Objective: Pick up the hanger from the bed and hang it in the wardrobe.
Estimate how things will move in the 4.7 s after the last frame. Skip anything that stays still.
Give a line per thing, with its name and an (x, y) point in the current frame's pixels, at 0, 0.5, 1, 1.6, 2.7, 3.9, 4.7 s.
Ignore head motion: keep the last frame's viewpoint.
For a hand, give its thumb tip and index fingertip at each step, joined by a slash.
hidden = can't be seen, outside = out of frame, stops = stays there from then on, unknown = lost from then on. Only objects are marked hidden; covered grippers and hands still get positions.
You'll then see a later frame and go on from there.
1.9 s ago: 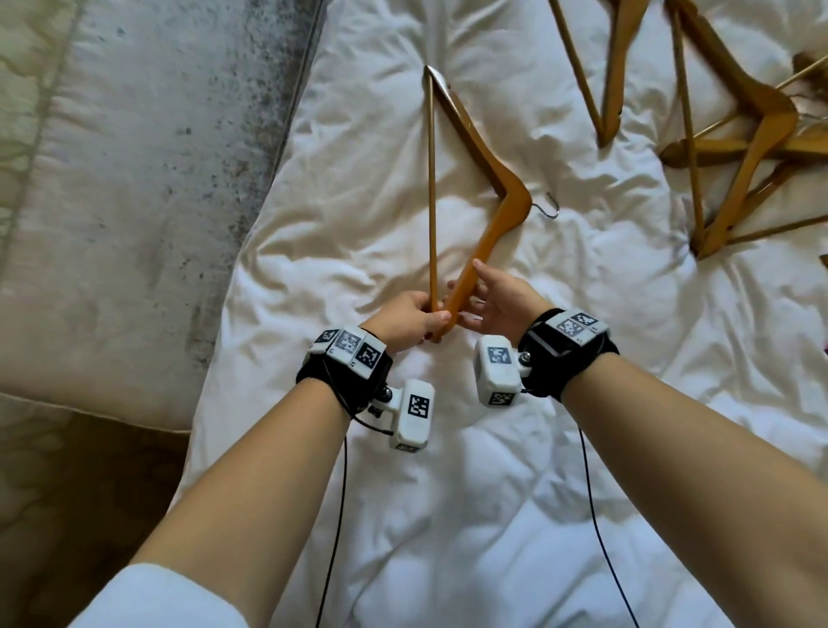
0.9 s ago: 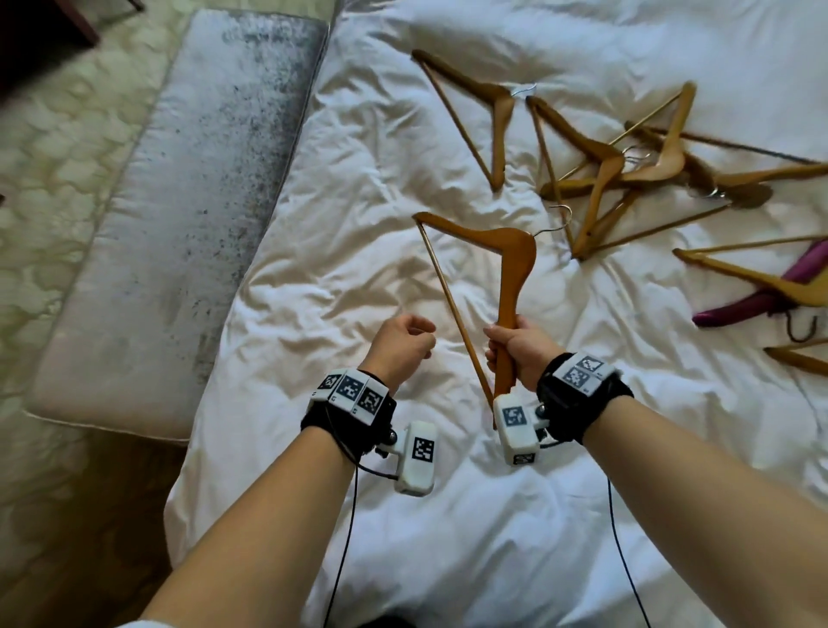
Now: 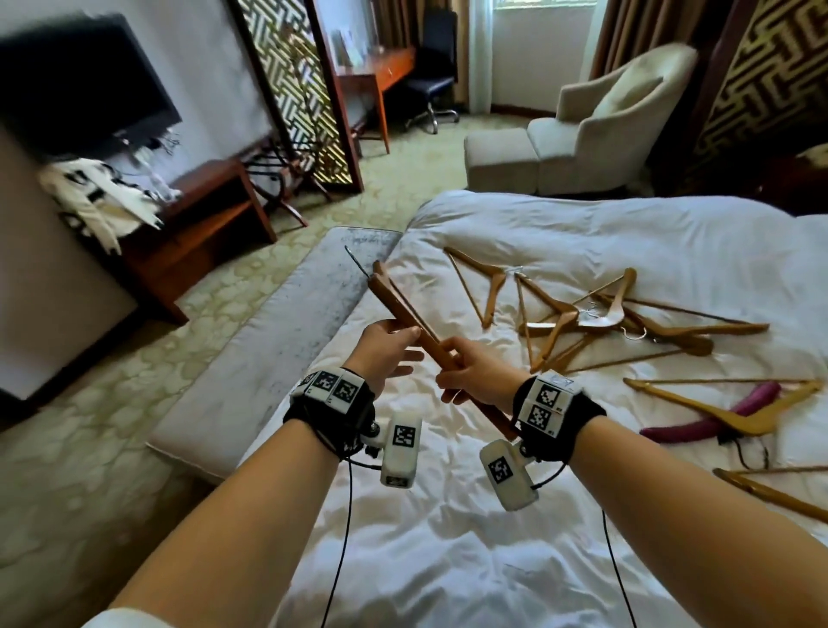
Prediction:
wooden hanger: (392, 297) (149, 406) outside hidden hidden hidden hidden
left hand: (415, 326)/(419, 331) (227, 413)/(230, 422) outside unknown
right hand: (436, 378)/(435, 358) (275, 458)/(268, 445) outside unknown

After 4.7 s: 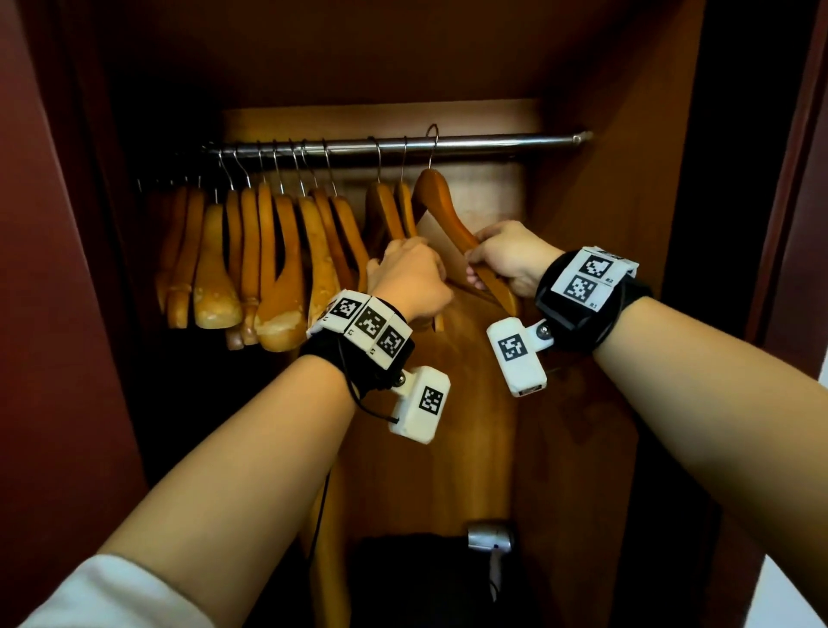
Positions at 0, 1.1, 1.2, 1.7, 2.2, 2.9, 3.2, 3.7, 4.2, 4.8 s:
wooden hanger: (436, 197) (413, 214) (415, 214) (435, 227) (435, 227) hidden hidden hidden hidden hidden
left hand: (446, 288)/(451, 277) (415, 302)/(417, 259) (418, 311)/(420, 267) (476, 419)/(493, 373) outside unknown
right hand: (469, 263)/(464, 254) (417, 279)/(404, 271) (422, 289)/(409, 282) (479, 411)/(488, 378) outside unknown

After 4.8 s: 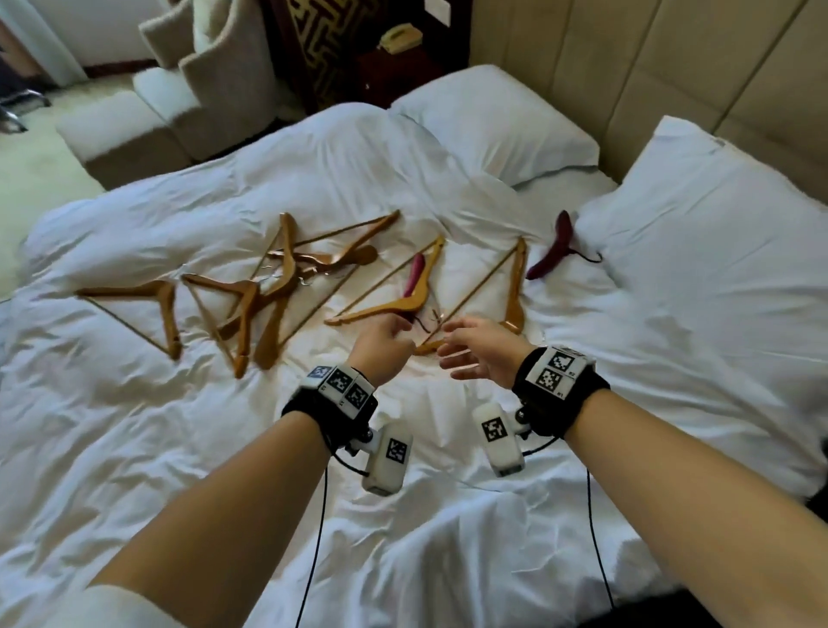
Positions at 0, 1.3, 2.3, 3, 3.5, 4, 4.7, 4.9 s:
wooden hanger: (512, 317) (510, 321) (488, 278) (395, 257) (190, 315) outside hidden hidden
left hand: (412, 341)/(414, 323) (417, 356)/(418, 346) (443, 326)/(440, 317) (432, 290)/(431, 283) (261, 342)/(256, 344) outside unknown
right hand: (449, 336)/(444, 330) (448, 333)/(443, 336) (473, 330)/(475, 325) (434, 325)/(428, 305) (286, 393)/(271, 368) outside/(32, 615) unknown

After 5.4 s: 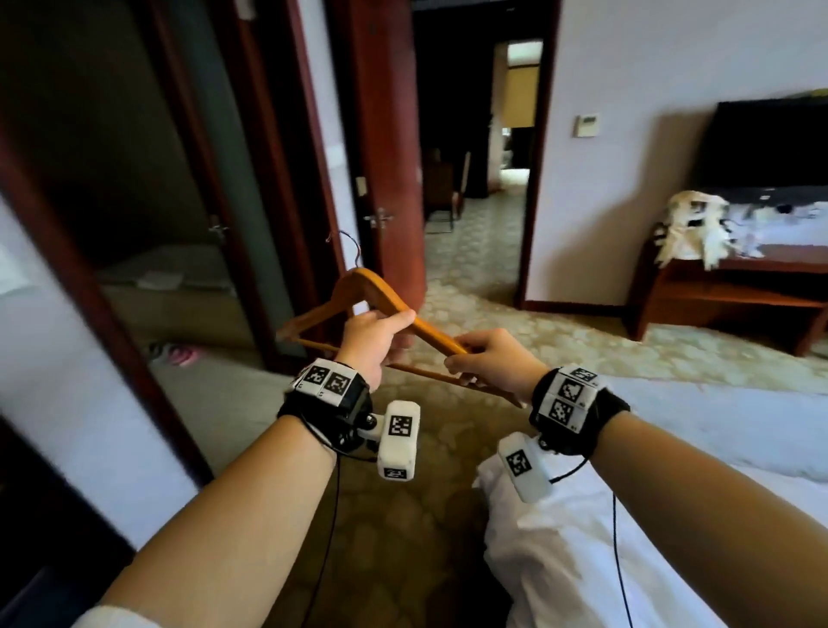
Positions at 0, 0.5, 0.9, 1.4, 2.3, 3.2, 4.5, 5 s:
wooden hanger: (366, 286) outside outside outside outside outside outside outside
left hand: (418, 311)/(415, 316) (167, 357)/(162, 364) outside outside outside outside outside outside
right hand: (452, 364)/(449, 361) (224, 403)/(224, 406) outside outside outside outside outside outside

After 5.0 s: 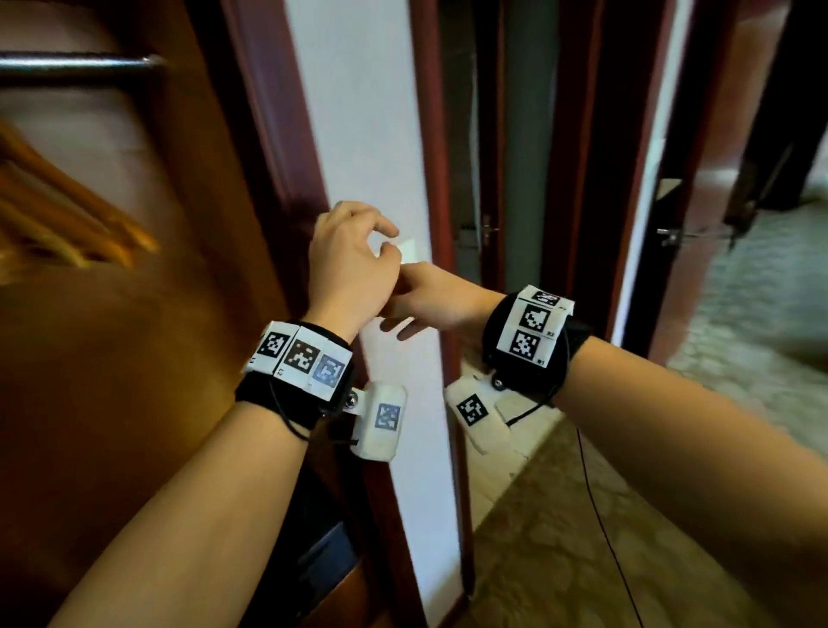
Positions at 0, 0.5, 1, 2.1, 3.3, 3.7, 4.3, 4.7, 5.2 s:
left hand: (379, 246)/(395, 240) (784, 318)/(810, 305) outside unknown
right hand: (380, 313)/(367, 301) (827, 368)/(809, 344) outside unknown

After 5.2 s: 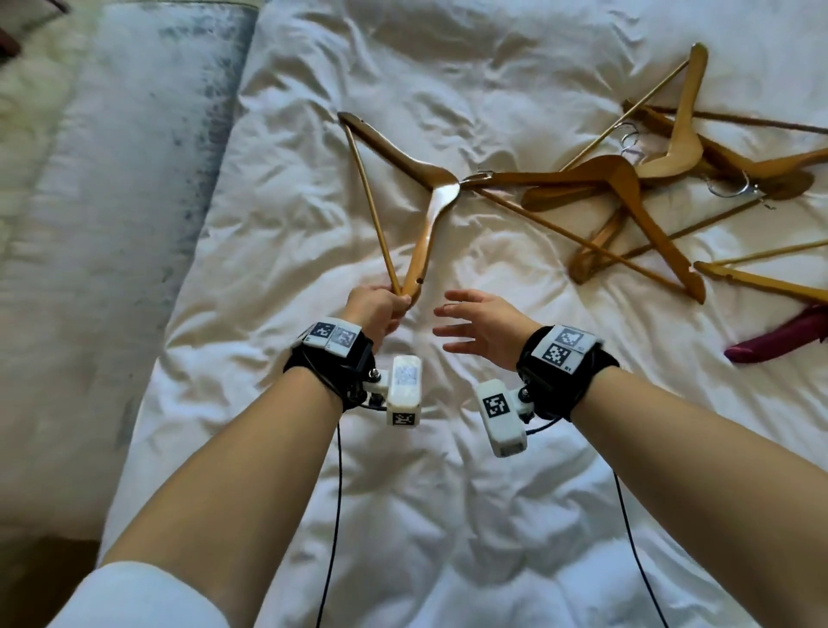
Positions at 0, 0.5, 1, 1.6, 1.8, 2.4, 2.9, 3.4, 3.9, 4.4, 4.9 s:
wooden hanger: (442, 185) (410, 275) (415, 221) (447, 121) (508, 97) hidden hidden hidden hidden hidden hidden
wooden hanger: (616, 172) (584, 206) (601, 205) (601, 205) (601, 205) hidden hidden hidden hidden hidden hidden
left hand: (408, 306)/(411, 296) (373, 395)/(368, 376) (365, 383)/(372, 368) (497, 312)/(510, 280) (688, 347)/(723, 342) unknown
right hand: (443, 310)/(444, 295) (381, 345)/(379, 358) (387, 346)/(397, 331) (548, 406)/(551, 342) (704, 540)/(703, 417) unknown

